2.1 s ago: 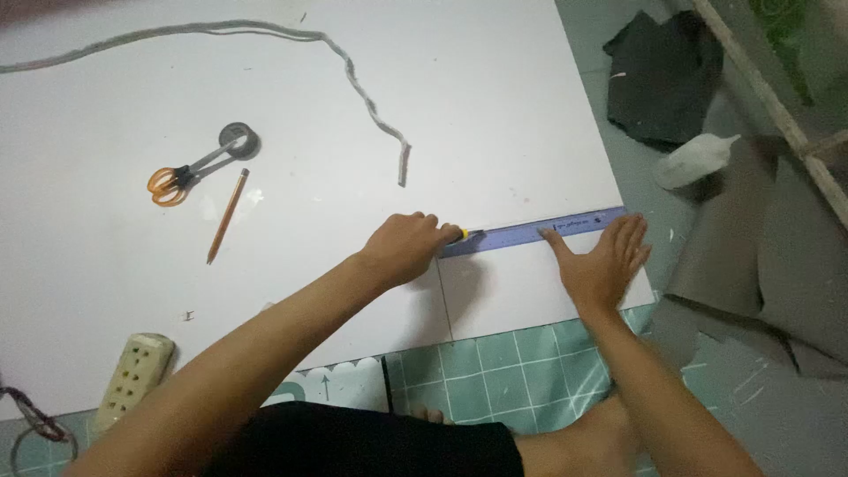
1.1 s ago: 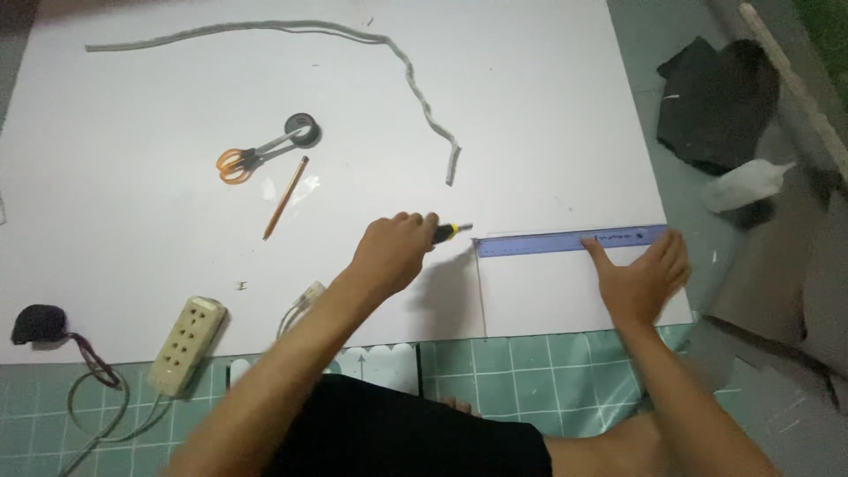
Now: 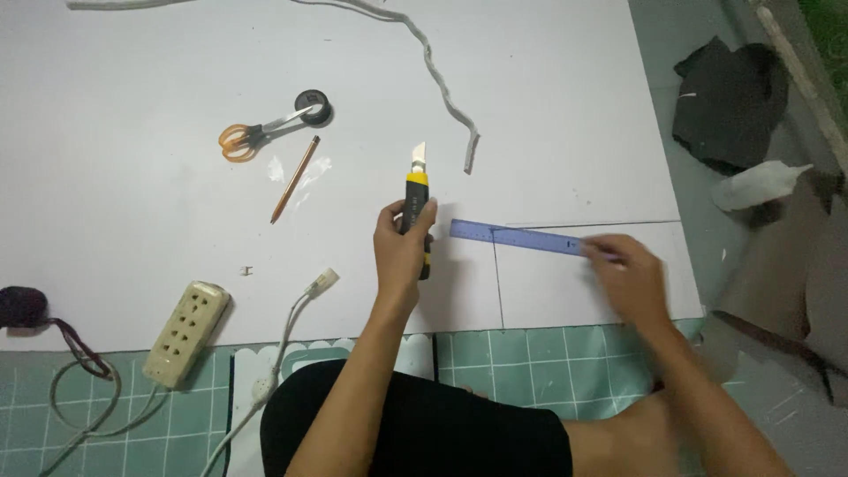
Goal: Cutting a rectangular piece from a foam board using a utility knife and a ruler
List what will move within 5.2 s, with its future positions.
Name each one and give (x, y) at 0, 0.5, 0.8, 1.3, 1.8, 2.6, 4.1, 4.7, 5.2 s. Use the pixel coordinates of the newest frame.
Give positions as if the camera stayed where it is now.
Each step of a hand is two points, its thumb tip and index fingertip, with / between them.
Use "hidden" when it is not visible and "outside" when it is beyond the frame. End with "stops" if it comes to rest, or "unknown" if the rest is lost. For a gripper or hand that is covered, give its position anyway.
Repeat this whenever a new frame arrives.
black and yellow utility knife: (416, 208) (408, 209) (410, 208) (406, 197) (486, 243) (453, 259) (461, 226) (468, 233) (460, 232)
blue plastic ruler: (543, 241) (537, 245) (543, 251) (488, 273) (655, 328) stops
rectangular white foam board piece: (594, 274) (594, 274) (594, 274) (594, 274) (594, 274) (563, 259) (622, 222) (606, 245) (610, 237)
left hand: (431, 206)/(413, 207) (429, 204)/(407, 209) (434, 206)/(410, 210) (431, 207)/(397, 201) (490, 269)/(472, 250) (463, 281)/(442, 271) (496, 225)/(483, 233) (504, 240)/(475, 245) (488, 226)/(474, 227)
right hand: (584, 250)/(587, 242) (527, 255)/(517, 234) (532, 249)/(515, 229) (532, 251)/(536, 231) (793, 220)/(779, 218) (662, 250)/(661, 258) (757, 187)/(720, 192) (750, 204)/(724, 220) (760, 204)/(728, 217)

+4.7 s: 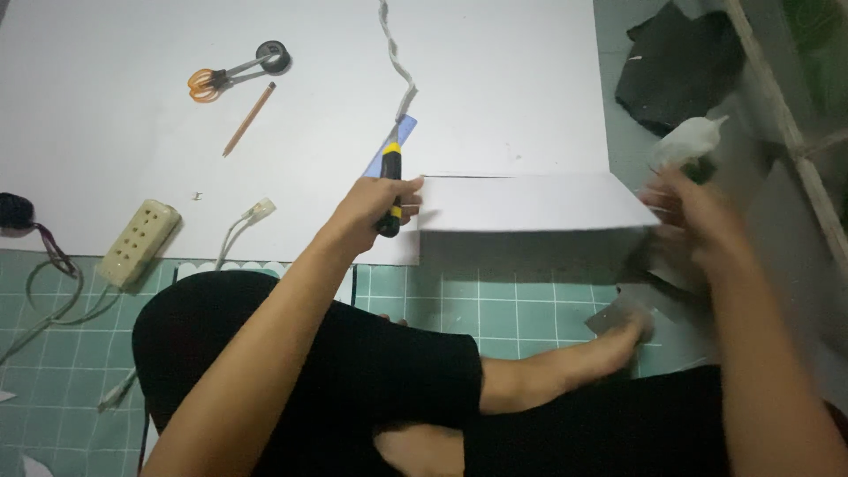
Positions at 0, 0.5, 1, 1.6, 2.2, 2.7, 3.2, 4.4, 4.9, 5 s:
black and yellow utility knife: (391, 175) (384, 173) (381, 162) (381, 182) (377, 175) (390, 197) (392, 198) (381, 176) stops
rectangular white foam board piece: (527, 201) (529, 193) (537, 170) (522, 207) (526, 193) (515, 224) (510, 224) (525, 194) (519, 210) (518, 211)
left hand: (417, 179)/(404, 193) (404, 166)/(403, 174) (401, 153)/(405, 162) (400, 174)/(391, 175) (392, 162)/(395, 172) (407, 188)/(405, 201) (407, 188)/(403, 200) (397, 165)/(398, 170) (402, 172)/(398, 186) (399, 172)/(397, 185)
right hand: (669, 168)/(652, 188) (674, 164)/(652, 182) (674, 143)/(654, 159) (653, 170)/(633, 202) (660, 164)/(644, 185) (637, 183)/(631, 200) (627, 189)/(622, 206) (664, 151)/(665, 162) (656, 170)/(640, 191) (661, 174)/(642, 193)

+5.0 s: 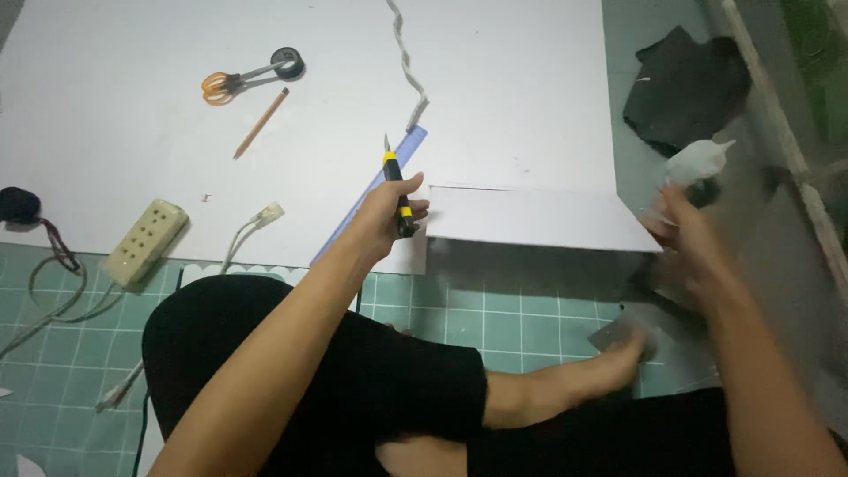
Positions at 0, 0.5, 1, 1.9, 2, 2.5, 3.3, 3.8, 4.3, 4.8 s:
black and yellow utility knife: (396, 184) (398, 186) (402, 196) (441, 181) (466, 175) (542, 169) (568, 208) (570, 213) (570, 221) (574, 220)
rectangular white foam board piece: (534, 219) (536, 222) (527, 232) stops
left hand: (416, 175)/(412, 188) (417, 177)/(410, 188) (419, 185)/(412, 197) (460, 201)/(435, 187) (478, 199)/(456, 179) (540, 183)/(533, 168) (547, 215)/(554, 204) (554, 219)/(556, 209) (552, 228)/(562, 213) (545, 223)/(564, 211)
right hand: (676, 188)/(654, 206) (663, 190)/(650, 207) (643, 202)/(632, 214) (641, 209)/(649, 206) (637, 228)/(643, 227) (524, 244)/(605, 225) (532, 258)/(592, 220) (520, 252)/(586, 223) (544, 244)/(583, 227) (550, 239)/(586, 224)

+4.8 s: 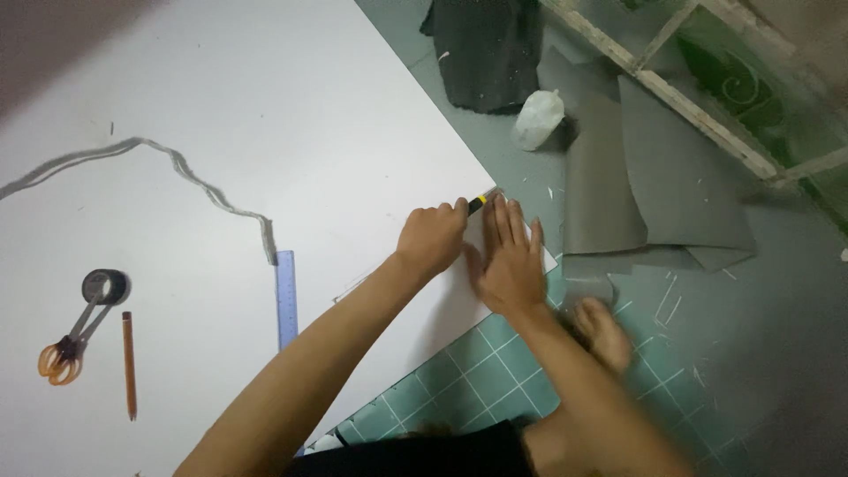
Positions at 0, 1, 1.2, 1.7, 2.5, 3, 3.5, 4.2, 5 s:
black and yellow utility knife: (470, 208) (452, 219) (451, 217) (432, 226) (391, 252) (352, 284) (330, 296) (327, 299) (304, 303)
left hand: (450, 230)/(456, 205) (435, 236)/(440, 218) (433, 235)/(439, 216) (416, 240)/(418, 226) (377, 267)/(380, 253) (342, 304)/(341, 288) (323, 312)/(319, 305) (314, 320)/(309, 322) (303, 319)/(302, 298)
right hand: (465, 246)/(483, 206) (470, 246)/(487, 204) (466, 245)/(486, 203) (470, 247)/(485, 203) (443, 249)/(483, 194) (441, 246)/(482, 193) (441, 244)/(481, 192) (441, 243)/(481, 190) (402, 274)/(442, 224)

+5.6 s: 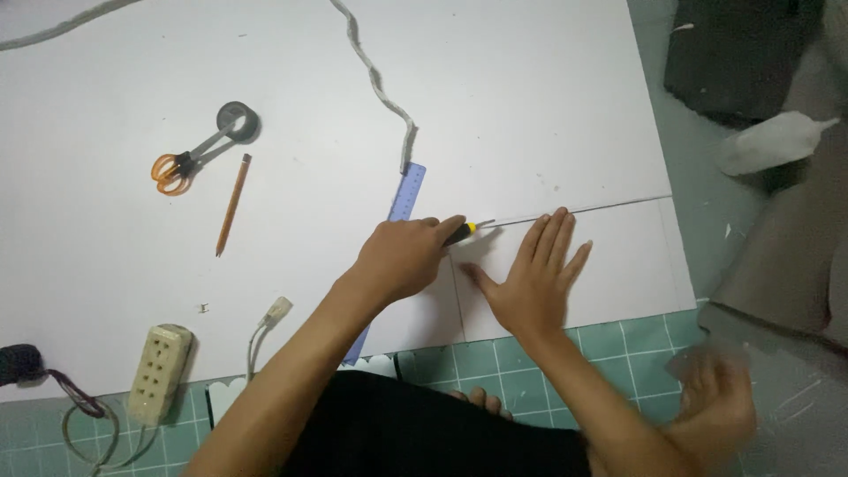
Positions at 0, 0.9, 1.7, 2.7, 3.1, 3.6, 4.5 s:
black and yellow utility knife: (453, 236) (470, 235) (468, 233) (435, 229) (446, 236) (460, 243) (646, 214)
left hand: (441, 250)/(453, 225) (451, 242)/(484, 222) (441, 244)/(481, 221) (449, 248)/(434, 225) (450, 254)/(441, 233) (460, 265)/(451, 242) (632, 232)/(658, 204)
right hand: (465, 264)/(541, 215) (467, 263)/(544, 215) (465, 263)/(544, 213) (476, 258)/(513, 213) (481, 259)/(495, 224) (626, 252)/(676, 231) (622, 264)/(678, 248)

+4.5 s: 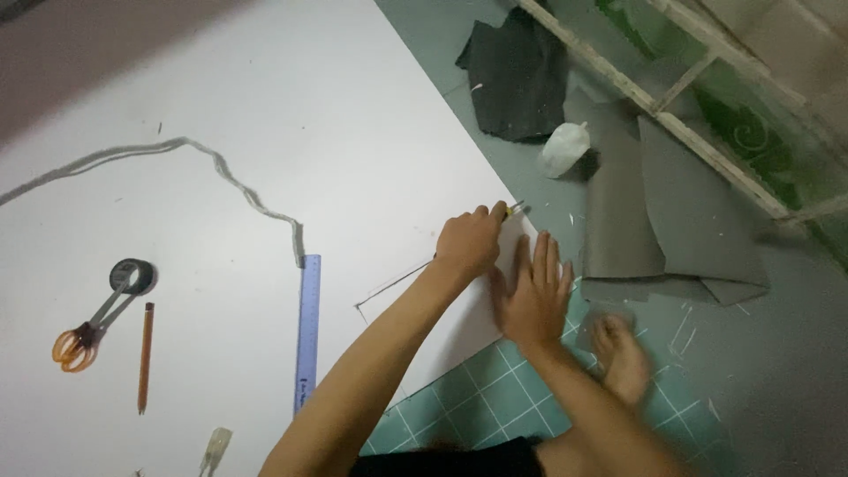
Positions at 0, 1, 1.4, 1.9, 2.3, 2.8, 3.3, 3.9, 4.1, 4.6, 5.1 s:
black and yellow utility knife: (493, 220) (487, 227) (472, 232) (430, 255) (389, 278) (338, 306) (323, 309) (367, 268) (363, 294) (294, 306) (339, 342)
left hand: (489, 238)/(499, 209) (487, 234)/(495, 215) (468, 239)/(479, 220) (427, 261)/(441, 240) (384, 285)/(399, 268) (334, 312)/(350, 289) (323, 314)/(338, 304) (378, 282)/(367, 273) (370, 308)/(363, 301) (312, 298)/(308, 305) (348, 340)/(334, 336)
right hand: (489, 266)/(525, 237) (500, 268)/(525, 235) (487, 265)/(526, 233) (486, 259)/(522, 228) (486, 256)/(522, 225) (487, 254)/(522, 225) (490, 254)/(524, 227) (481, 257)/(516, 227) (482, 253)/(517, 224) (497, 245)/(507, 216) (389, 309)/(381, 307)

